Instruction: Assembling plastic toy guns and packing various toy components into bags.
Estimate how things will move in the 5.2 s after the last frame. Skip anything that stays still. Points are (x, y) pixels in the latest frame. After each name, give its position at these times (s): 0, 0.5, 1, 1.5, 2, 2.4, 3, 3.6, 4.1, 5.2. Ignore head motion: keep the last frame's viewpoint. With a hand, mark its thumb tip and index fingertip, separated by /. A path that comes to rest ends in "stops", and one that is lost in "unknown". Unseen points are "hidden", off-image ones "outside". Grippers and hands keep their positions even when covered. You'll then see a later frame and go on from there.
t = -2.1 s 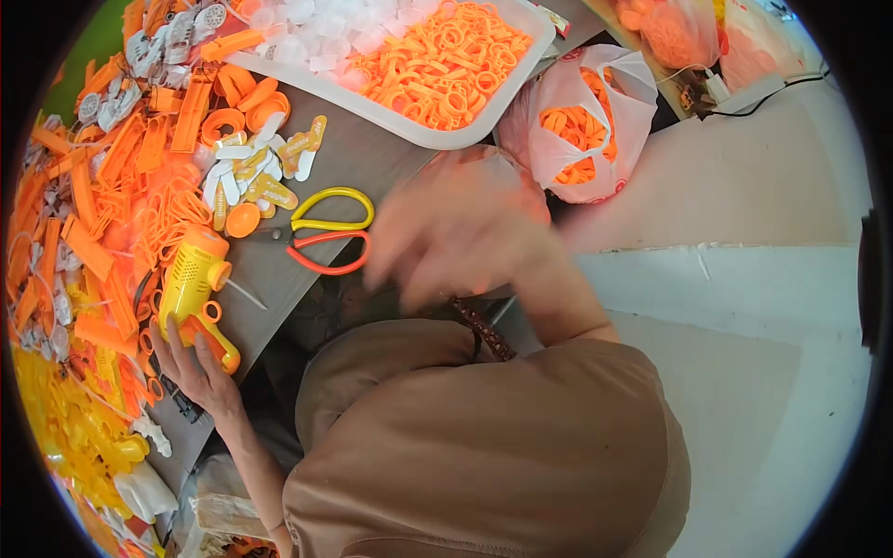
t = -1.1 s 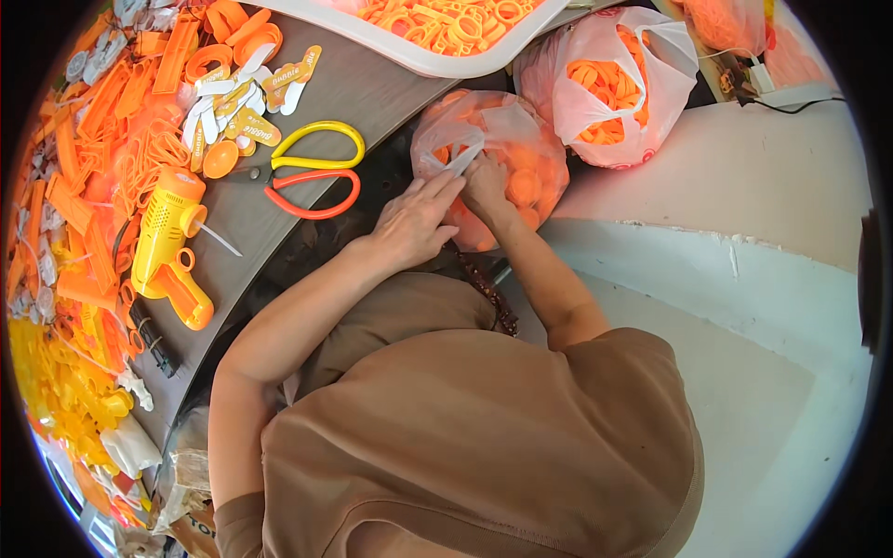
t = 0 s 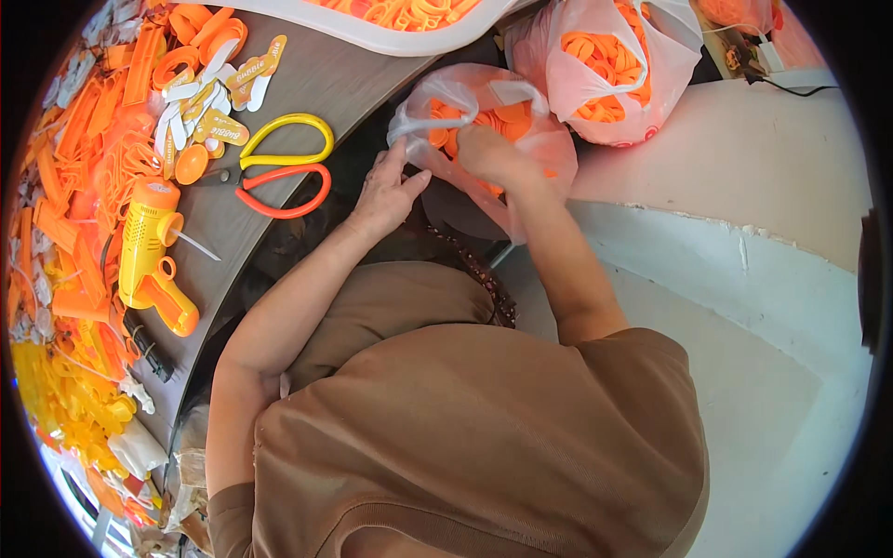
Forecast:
translucent plastic bag of orange caps: (486, 144) (496, 144) (484, 140) (478, 141) (478, 150) (375, 262) stops
stack of round orange caps: hidden hidden hidden hidden (505, 143) (513, 106) (114, 384) (143, 420) (134, 420) (116, 413)
yellow toy gun half shell: hidden hidden hidden hidden hidden hidden hidden (86, 431) (82, 441) (119, 99)
left hand: (426, 176)/(406, 140) (450, 206)/(446, 154) (431, 201)/(422, 153) (423, 208)/(409, 157) (428, 212)/(425, 158) (362, 315)/(367, 271) (126, 385)/(115, 416) (97, 448)/(100, 446) (110, 462)/(110, 459) (104, 144)/(78, 137)
right hand: (452, 162)/(463, 147) (467, 143)/(477, 116) (451, 157)/(446, 122) (442, 162)/(451, 140) (496, 142)/(494, 124) (568, 123)/(523, 65) (109, 414)/(103, 398) (146, 440)/(131, 417) (133, 422)/(118, 424) (291, 396)/(244, 365)

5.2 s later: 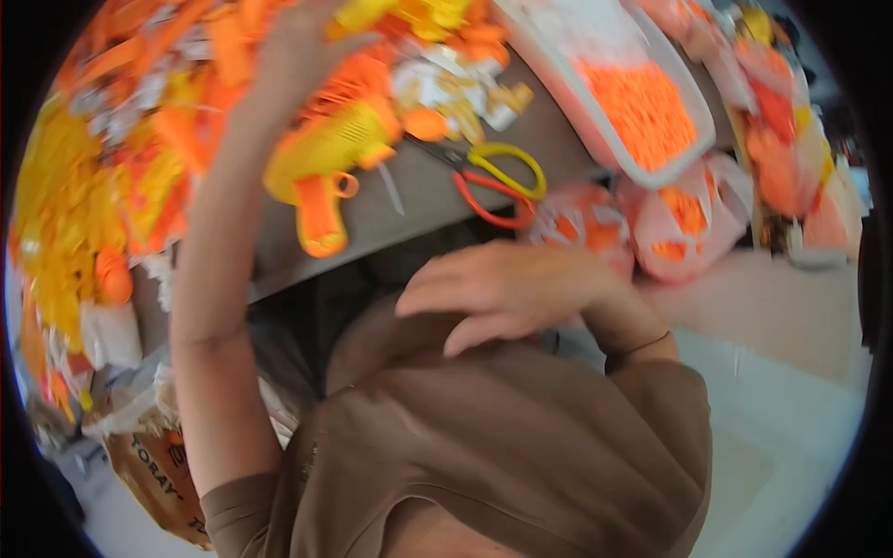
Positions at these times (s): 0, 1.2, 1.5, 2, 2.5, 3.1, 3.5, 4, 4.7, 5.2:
translucent plastic bag of orange caps: (580, 226) (582, 244) (586, 246) (587, 249) (467, 314) stops
yellow toy gun half shell: (391, 14) (414, 19) stops
stack of round orange caps: hidden hidden hidden hidden (578, 217) (158, 272) (140, 286) (143, 269) (136, 293) (136, 293)
single round orange cap: hidden hidden hidden hidden hidden hidden hidden hidden (317, 240) (264, 190)
left hand: (362, 34)/(344, 1) (520, 263)/(519, 259) (527, 265)/(529, 261) (522, 260)/(533, 258) (582, 289)/(546, 170) (125, 263)/(134, 235) (110, 295)/(113, 278) (125, 269)/(119, 283) (288, 219)/(302, 199) (279, 180)/(261, 162)
right hand: (457, 355)/(412, 311) (552, 308)/(527, 256) (538, 280)/(516, 248) (555, 284)/(544, 252) (570, 238)/(584, 177) (159, 272)/(118, 226) (148, 285)/(137, 251) (144, 249)/(141, 240) (342, 208)/(337, 190) (373, 129)/(387, 102)

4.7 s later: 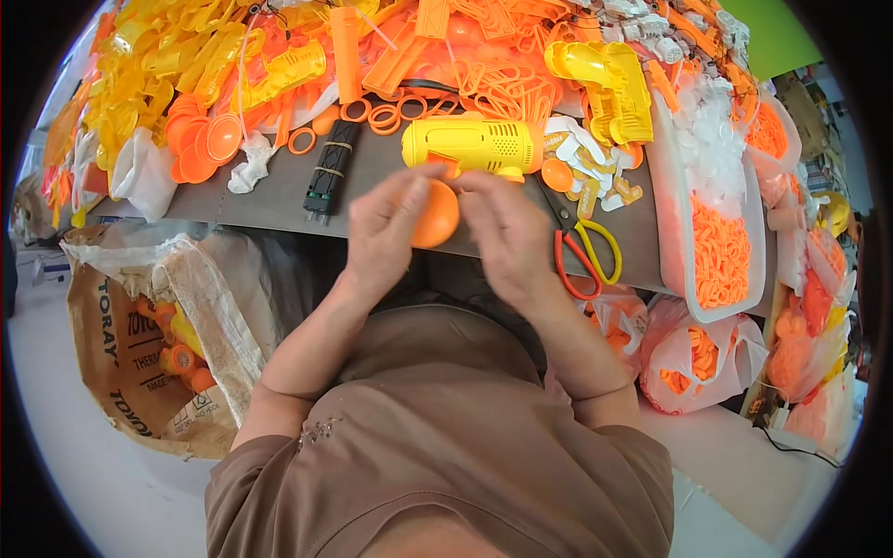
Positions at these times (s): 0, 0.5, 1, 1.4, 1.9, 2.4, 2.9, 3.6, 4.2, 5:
yellow and orange toy bubble gun: (470, 146) (463, 140) (457, 183) (469, 300) (460, 383) (440, 245) (452, 187) (443, 181) (443, 181) (424, 188)
single round orange cap: (434, 213) (399, 138) (369, 167) (379, 277) (381, 381) (367, 246) (389, 186) (387, 193) hidden hidden
orange oval plastic ring: hidden hidden hidden hidden hidden hidden hidden (477, 86) (418, 161) (430, 181)
left hand: (414, 177)/(432, 169) (413, 139)/(404, 112) (365, 141)/(404, 121) (377, 235)/(450, 210) (433, 301)/(500, 310) (383, 147)/(450, 182) (434, 210)/(412, 156) (415, 136)/(401, 95) (404, 118)/(406, 104) (410, 175)/(414, 153)
right hand: (466, 199)/(469, 181) (516, 149)/(537, 134) (525, 217)/(568, 158) (509, 356)/(564, 288) (520, 419)/(536, 371) (522, 225)/(516, 205) (503, 90)/(497, 76) (474, 81)/(472, 74) (432, 162)/(417, 161) (449, 190)/(435, 170)

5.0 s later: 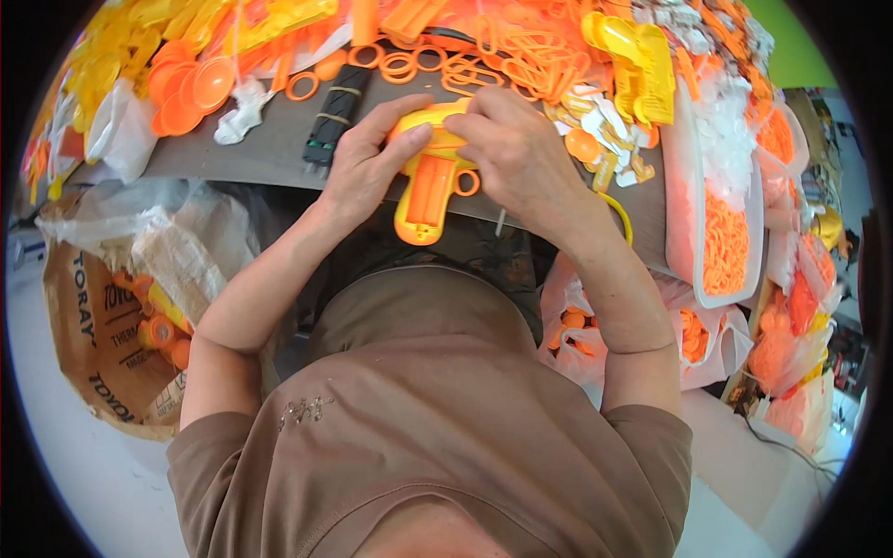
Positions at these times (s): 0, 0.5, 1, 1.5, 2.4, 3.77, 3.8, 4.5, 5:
yellow and orange toy bubble gun: (440, 144) (466, 139) (463, 139) (465, 141) (465, 141) (465, 141) (465, 141) (465, 141) (457, 140)
yellow Bubble sticker: hidden hidden (586, 113) (581, 122) (504, 174) (479, 218) (478, 216) (461, 187) (518, 134)
left hand: (424, 129)/(427, 106) (414, 127)/(421, 100) (410, 126)/(405, 89) (546, 132)/(546, 131) (486, 188)/(492, 188) (454, 207)/(453, 193) (453, 202)/(450, 185) (447, 169)/(474, 195) (398, 153)/(406, 115)
right hand: (468, 148)/(455, 125) (596, 127)/(594, 102) (590, 121)/(590, 101) (601, 138)/(577, 97) (527, 177)/(520, 167) (527, 212)/(519, 190) (535, 204)/(528, 174) (478, 217)/(493, 189) (539, 147)/(547, 122)

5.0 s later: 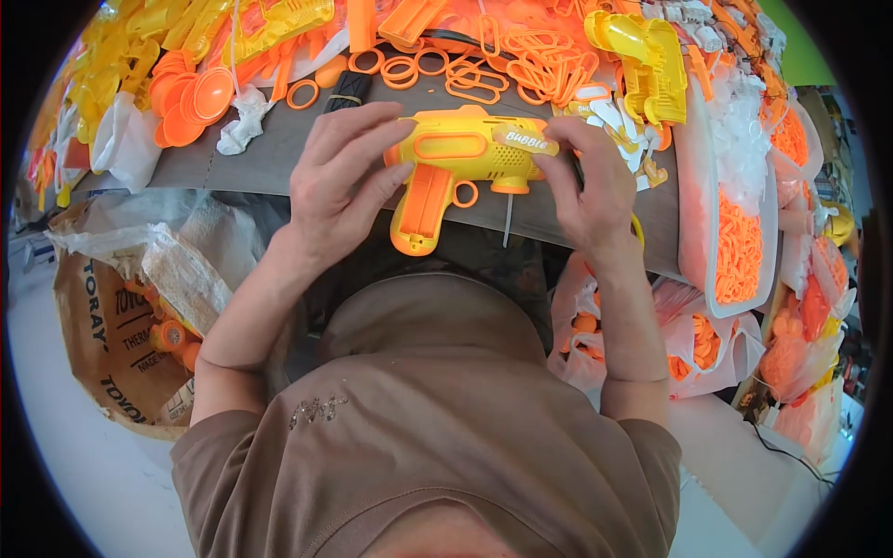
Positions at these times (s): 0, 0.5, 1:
yellow Bubble sticker: (525, 141) (457, 148) (455, 148)
left hand: (400, 164)/(407, 126) (411, 181)/(426, 147) (411, 180)/(437, 150)
right hand: (547, 155)/(555, 129) (481, 160)/(487, 108) (479, 167)/(482, 118)

